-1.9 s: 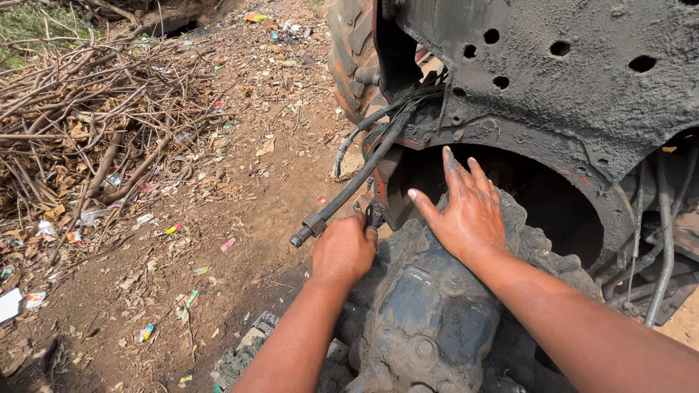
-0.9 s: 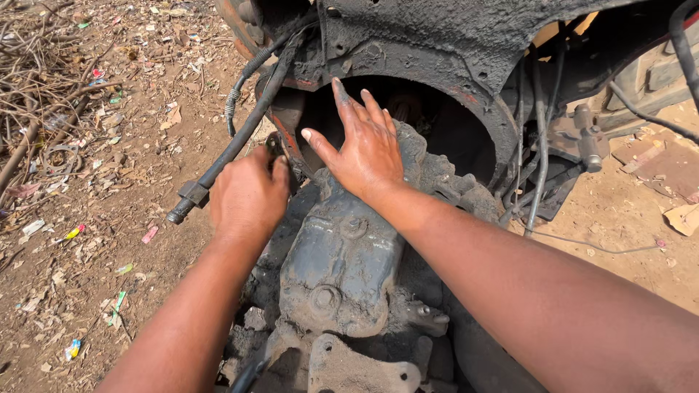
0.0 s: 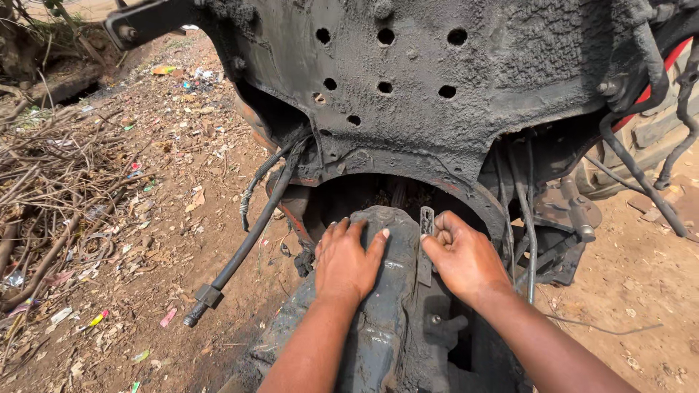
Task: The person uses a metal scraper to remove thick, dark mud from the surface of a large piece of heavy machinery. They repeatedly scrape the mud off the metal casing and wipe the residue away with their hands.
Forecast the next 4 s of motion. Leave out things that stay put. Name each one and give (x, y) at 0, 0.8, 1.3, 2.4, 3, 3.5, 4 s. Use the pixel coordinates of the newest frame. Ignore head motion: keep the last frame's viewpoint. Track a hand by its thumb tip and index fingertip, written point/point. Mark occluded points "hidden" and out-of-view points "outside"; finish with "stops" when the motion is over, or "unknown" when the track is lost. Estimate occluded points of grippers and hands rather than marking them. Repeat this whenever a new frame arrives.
flat metal scraper: (426, 245) (407, 216) (399, 224) (451, 238) (454, 235) (445, 227) (443, 225)
left hand: (383, 231)/(358, 217) (358, 225)/(355, 220) (358, 222)/(354, 219) (379, 233)/(357, 225) (383, 238)/(355, 227) (406, 251)/(363, 222) (406, 253)/(363, 224)
right hand: (425, 240)/(439, 240) (410, 212)/(406, 214) (403, 218)/(397, 217) (448, 235)/(447, 232) (448, 232)/(450, 231) (438, 231)/(436, 230) (436, 221)/(436, 220)

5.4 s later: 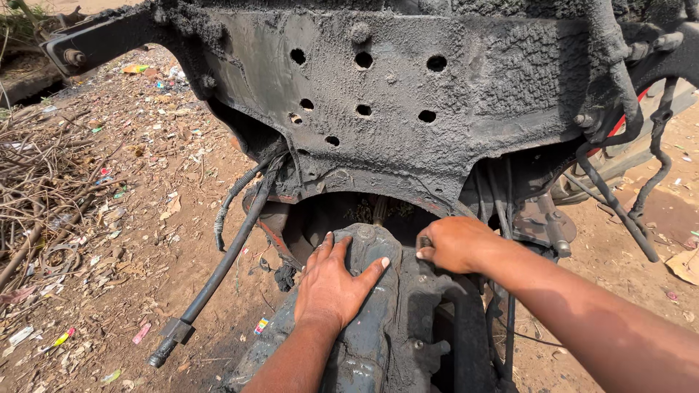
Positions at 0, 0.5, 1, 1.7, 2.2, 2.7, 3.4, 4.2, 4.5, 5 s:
flat metal scraper: (423, 245) (442, 243) (462, 287) (425, 290) (422, 296) (423, 288) (424, 279) (425, 277) (447, 283) (428, 277)
left hand: (385, 261)/(342, 235) (385, 260)/(345, 235) (384, 256)/(342, 231) (383, 256)/(343, 230) (382, 256)/(341, 227) (385, 250)/(343, 224) (386, 248)/(345, 221) (411, 268)/(374, 231) (416, 304)/(379, 266) (409, 301)/(380, 268)
right hand: (419, 253)/(423, 251) (435, 249)/(435, 248) (466, 299)/(471, 301) (423, 299)/(421, 290) (409, 315)/(402, 312) (411, 301)/(414, 301) (418, 295)/(429, 286) (425, 295)/(433, 294) (435, 295)/(445, 291) (423, 295)/(423, 275)

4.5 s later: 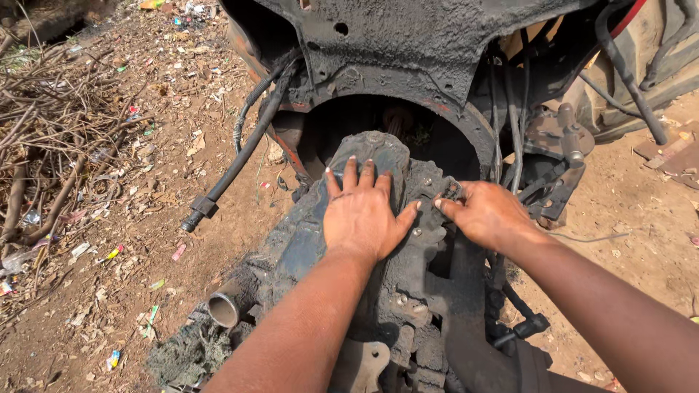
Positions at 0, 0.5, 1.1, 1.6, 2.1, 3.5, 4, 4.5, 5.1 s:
flat metal scraper: (450, 193) (430, 185) (436, 186) (450, 208) (425, 184) (430, 188) (430, 196) (422, 195) (431, 196)
left hand: (416, 205)/(381, 171) (409, 202)/(382, 175) (406, 203)/(378, 178) (404, 200)/(379, 176) stops
right hand: (436, 202)/(447, 203) (424, 201)/(426, 186) (427, 198)/(435, 193) (440, 217)/(448, 206) (420, 190)/(439, 192) (421, 195)/(427, 186) (435, 201)/(436, 199) (431, 207)/(422, 199) (443, 221)/(425, 227)

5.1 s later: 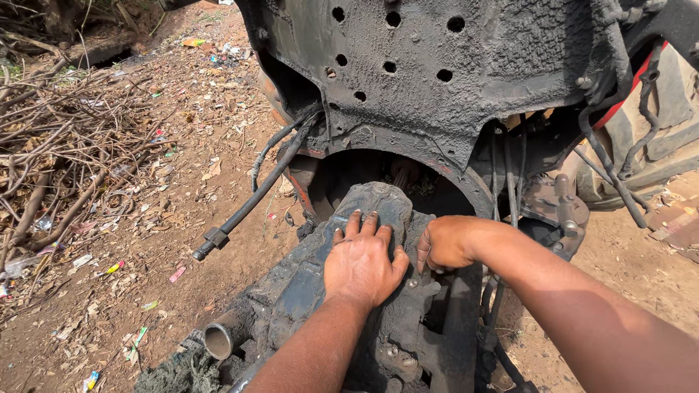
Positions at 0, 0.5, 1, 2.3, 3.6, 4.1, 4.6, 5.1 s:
flat metal scraper: (427, 247) (434, 249) (408, 317) hidden (411, 292) (404, 288) (403, 266) hidden
left hand: (396, 251)/(380, 228) (395, 247)/(383, 228) (394, 245)/(381, 229) (357, 275)/(323, 239) (373, 286)/(350, 260) stops
right hand: (437, 273)/(420, 276) (423, 259)/(426, 255) (414, 329)/(405, 321) (408, 323)/(392, 324) (425, 304)/(419, 300) (422, 298)/(416, 285) (418, 269)/(418, 255) (402, 254)/(419, 261)

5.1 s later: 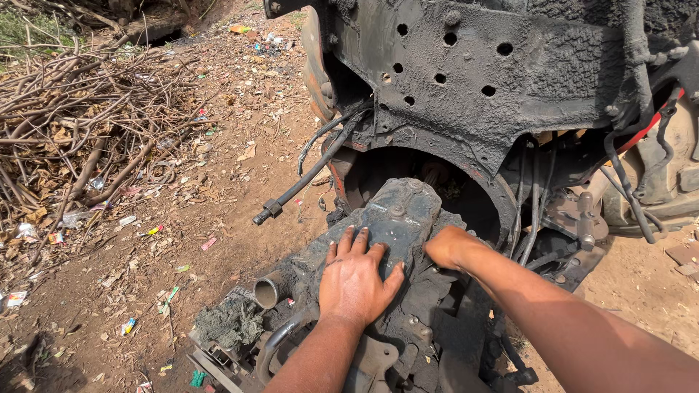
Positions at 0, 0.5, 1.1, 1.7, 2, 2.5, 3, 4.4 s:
flat metal scraper: hidden hidden (417, 285) (418, 272) (421, 267) (427, 256) (427, 256) (431, 262)
right hand: (427, 249)/(441, 257) (419, 265)/(435, 257) (420, 271)/(439, 274) (427, 256)/(444, 252) (428, 259)/(439, 254) (426, 262)/(426, 258) (424, 250)/(429, 249) (423, 273)/(435, 276)

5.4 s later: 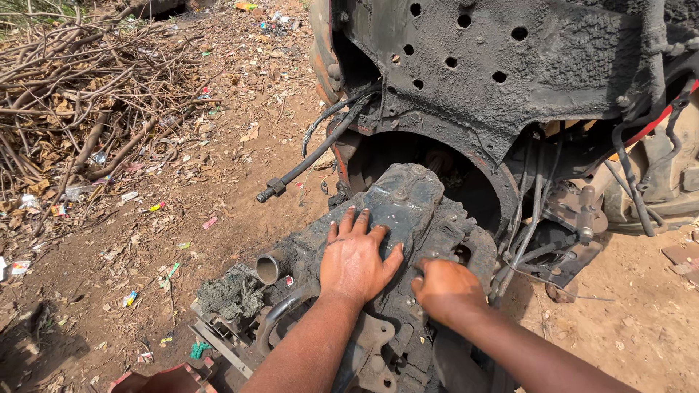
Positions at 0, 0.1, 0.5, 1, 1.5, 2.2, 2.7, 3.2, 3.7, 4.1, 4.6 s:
flat metal scraper: (419, 271) (420, 268) (428, 271) (437, 275) (446, 280) (440, 288) (431, 275) (422, 261) (454, 298) (472, 316) (484, 289)
right hand: (426, 276)/(430, 259) (424, 279)/(421, 263) (430, 274)/(433, 265) (424, 267)/(422, 264) (456, 285)/(460, 281) (450, 298)/(440, 278) (428, 295)/(417, 287) (429, 274)/(420, 266) (466, 312)/(458, 298) (482, 325)/(468, 316) (493, 307)/(496, 311)

